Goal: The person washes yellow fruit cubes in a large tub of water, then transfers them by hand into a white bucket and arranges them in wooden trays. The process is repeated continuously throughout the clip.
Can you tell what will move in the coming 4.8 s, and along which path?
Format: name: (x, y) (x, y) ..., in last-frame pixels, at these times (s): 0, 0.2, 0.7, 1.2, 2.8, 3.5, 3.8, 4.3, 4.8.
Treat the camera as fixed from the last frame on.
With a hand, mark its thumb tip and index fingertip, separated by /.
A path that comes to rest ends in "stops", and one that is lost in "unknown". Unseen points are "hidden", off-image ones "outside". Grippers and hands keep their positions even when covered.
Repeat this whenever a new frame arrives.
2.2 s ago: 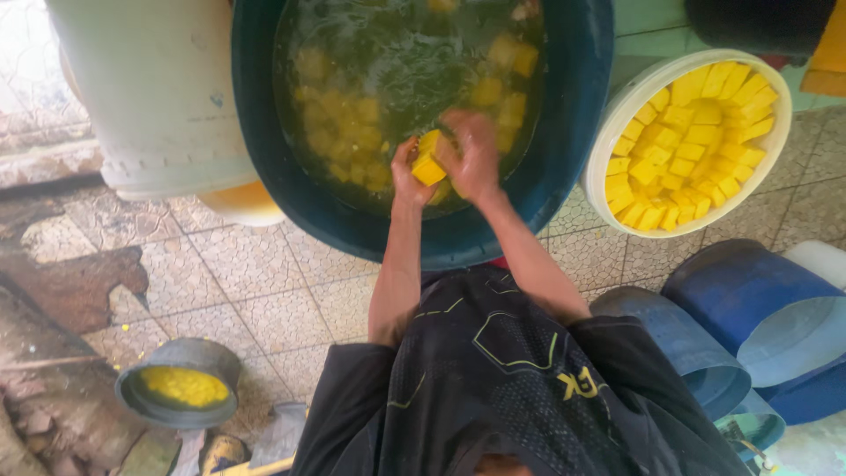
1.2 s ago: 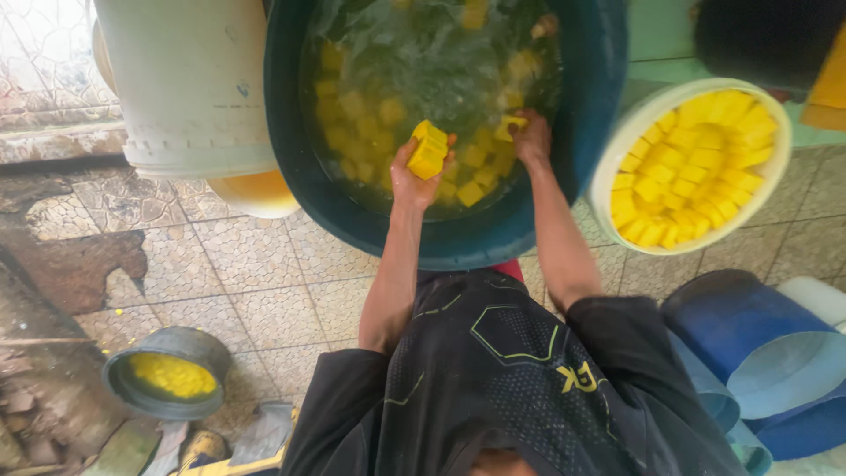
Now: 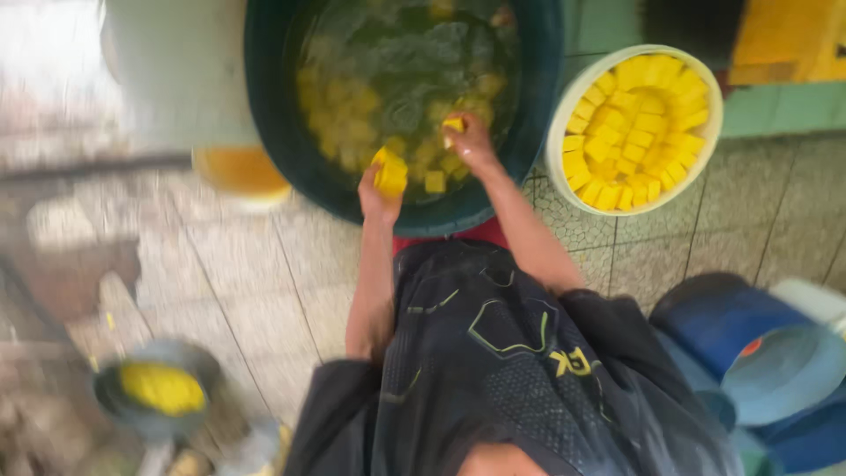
stack of yellow cubes: (390, 173) (379, 178) (416, 164) (462, 181) (440, 205) (357, 163) (374, 151) (414, 130) (456, 151)
yellow cube with white side: (453, 128) (501, 88) (822, 91) hidden hidden hidden hidden hidden hidden
yellow cube with white side: hidden hidden hidden hidden hidden hidden hidden (615, 39) outside
left hand: (372, 166)/(380, 158) (367, 166)/(376, 156) (407, 147)/(413, 140) (452, 167)/(454, 153) (429, 205)/(429, 192) (347, 158)/(353, 148) (365, 145)/(372, 134) (405, 115)/(410, 107) (447, 135)/(450, 126)
right hand: (441, 123)/(442, 113) (512, 85)/(514, 74) (833, 91)/outside outside outside (429, 77)/(437, 59) (433, 93)/(438, 85) (605, 50)/(609, 33) outside

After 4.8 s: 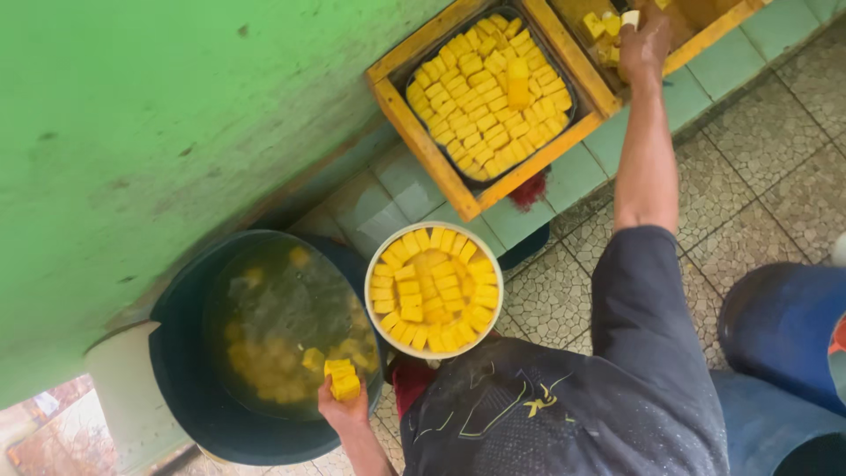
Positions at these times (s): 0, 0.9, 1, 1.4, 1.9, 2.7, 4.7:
stack of yellow cubes: (342, 379) (346, 379) (332, 387) (277, 399) (273, 378) (293, 346) hidden
left hand: (324, 375)/(328, 360) (334, 382)/(335, 367) (318, 391)/(319, 376) (263, 404)/(268, 388) (261, 382)/(267, 369) (278, 337)/(300, 319) (232, 322)/(235, 313)

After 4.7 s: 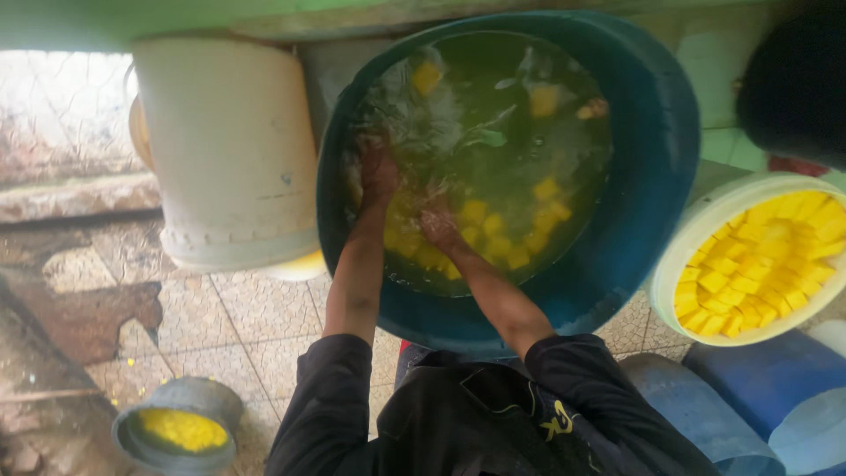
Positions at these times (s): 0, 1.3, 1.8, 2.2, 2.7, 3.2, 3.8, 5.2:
handful of yellow cubes: hidden (522, 231) (625, 255) (671, 279) (724, 262) hidden hidden hidden
left hand: (383, 140)/(392, 131) (489, 205)/(512, 204) (612, 239)/(607, 238) (634, 232)/(662, 228) (671, 228)/(667, 203) (665, 278)/(657, 242) (376, 218)/(366, 206) (400, 180)/(398, 174)
right hand: (414, 220)/(415, 202) (543, 248)/(558, 222) (662, 263)/(658, 243) (674, 310)/(727, 287) (706, 274)/(719, 245) (680, 206)/(701, 160) (493, 218)/(495, 205) (476, 190)/(483, 179)

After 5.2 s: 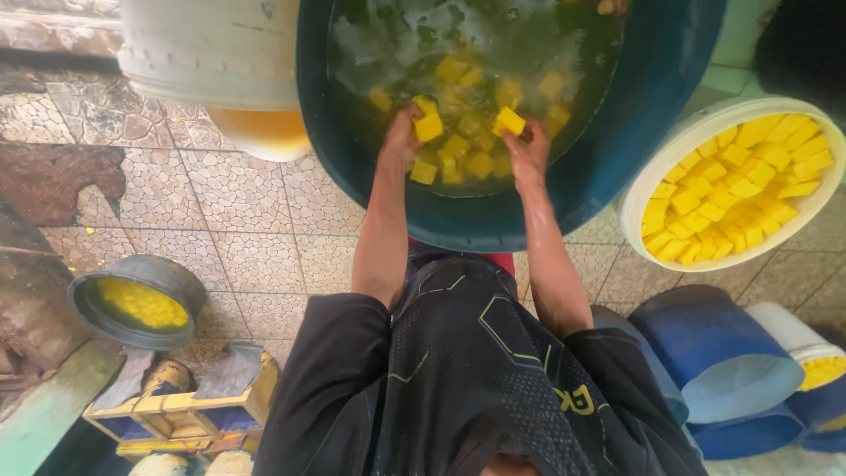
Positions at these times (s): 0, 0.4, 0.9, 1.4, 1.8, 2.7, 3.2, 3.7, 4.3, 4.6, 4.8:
handful of yellow cubes: (426, 120) (471, 143) (534, 169) (649, 203) (688, 193) hidden hidden hidden hidden hidden hidden
yellow cube: (509, 123) (536, 160) (531, 190) hidden hidden hidden hidden hidden hidden hidden hidden
handful of yellow cubes: hidden hidden hidden hidden hidden hidden hidden (421, 165) (421, 163) (442, 162) (456, 153)
left hand: (420, 107)/(417, 100) (456, 126)/(478, 117) (505, 134)/(530, 130) (598, 168)/(607, 142) (486, 148)/(491, 134) (403, 144)/(389, 132) (422, 150)/(412, 136) (410, 135)/(423, 138) (411, 140)/(425, 140) (429, 148)/(445, 140) (440, 140)/(455, 130)
right hand: (503, 132)/(513, 121) (535, 163)/(540, 152) (537, 210)/(565, 188) (625, 218)/(667, 184) (668, 217)/(708, 176) (563, 199)/(570, 183) (443, 189)/(444, 177) (430, 173)/(440, 151) (482, 137)/(505, 109) (476, 126)/(496, 100) (469, 125)/(486, 104)

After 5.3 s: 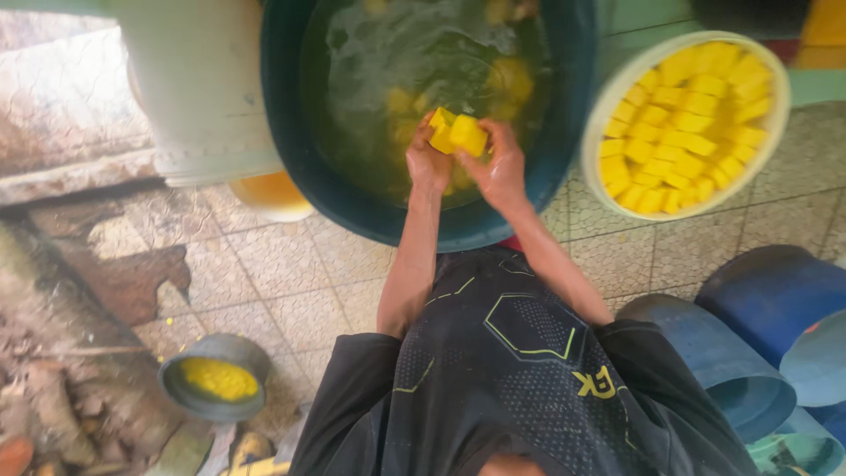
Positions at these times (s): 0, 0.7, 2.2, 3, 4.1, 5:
handful of yellow cubes: (455, 134) (644, 156) hidden hidden hidden hidden
handful of yellow cubes: hidden hidden hidden hidden (458, 113) (688, 166)
left hand: (426, 129)/(434, 111) (623, 114)/(631, 90) (429, 159)/(428, 145) (361, 139)/(363, 136) (402, 126)/(388, 114) (681, 157)/(685, 139)
right hand: (461, 155)/(477, 130) (661, 149)/(673, 134) (756, 80)/(736, 87) (690, 102)/(712, 91) (457, 114)/(460, 96) (697, 176)/(695, 164)

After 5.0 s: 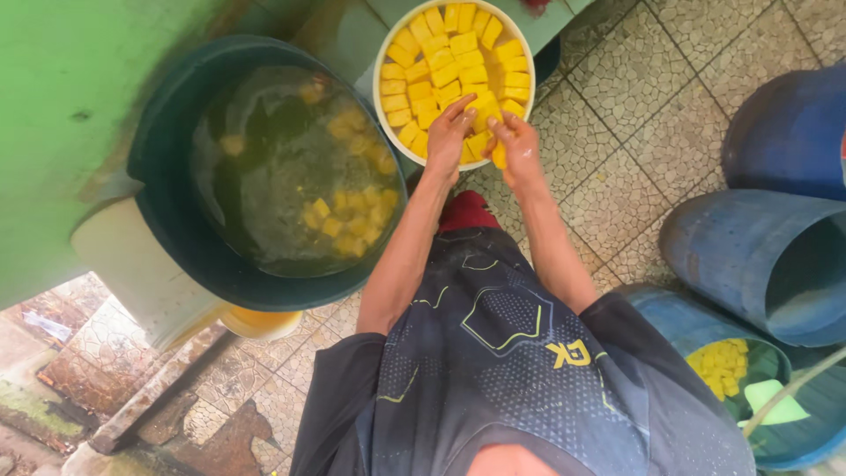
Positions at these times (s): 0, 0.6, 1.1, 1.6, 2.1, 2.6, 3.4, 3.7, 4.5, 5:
handful of yellow cubes: (486, 116) (495, 80) hidden hidden hidden hidden hidden hidden hidden hidden
yellow cube: hidden hidden hidden hidden hidden hidden (428, 138) (535, 71) (520, 53) (505, 55)
yellow cube: hidden hidden hidden hidden hidden hidden (320, 209) (449, 99) hidden hidden
left hand: (475, 115)/(473, 99) (407, 151)/(408, 143) (367, 180)/(368, 171) (332, 215)/(334, 207) (293, 240)/(290, 239) (306, 216)/(288, 210) (312, 184)/(312, 178) (465, 100)/(457, 87) (505, 110)/(507, 73) (505, 119)/(508, 85)
right hand: (491, 121)/(490, 112) (490, 83)/(504, 65) (504, 10)/(506, 17) unknown

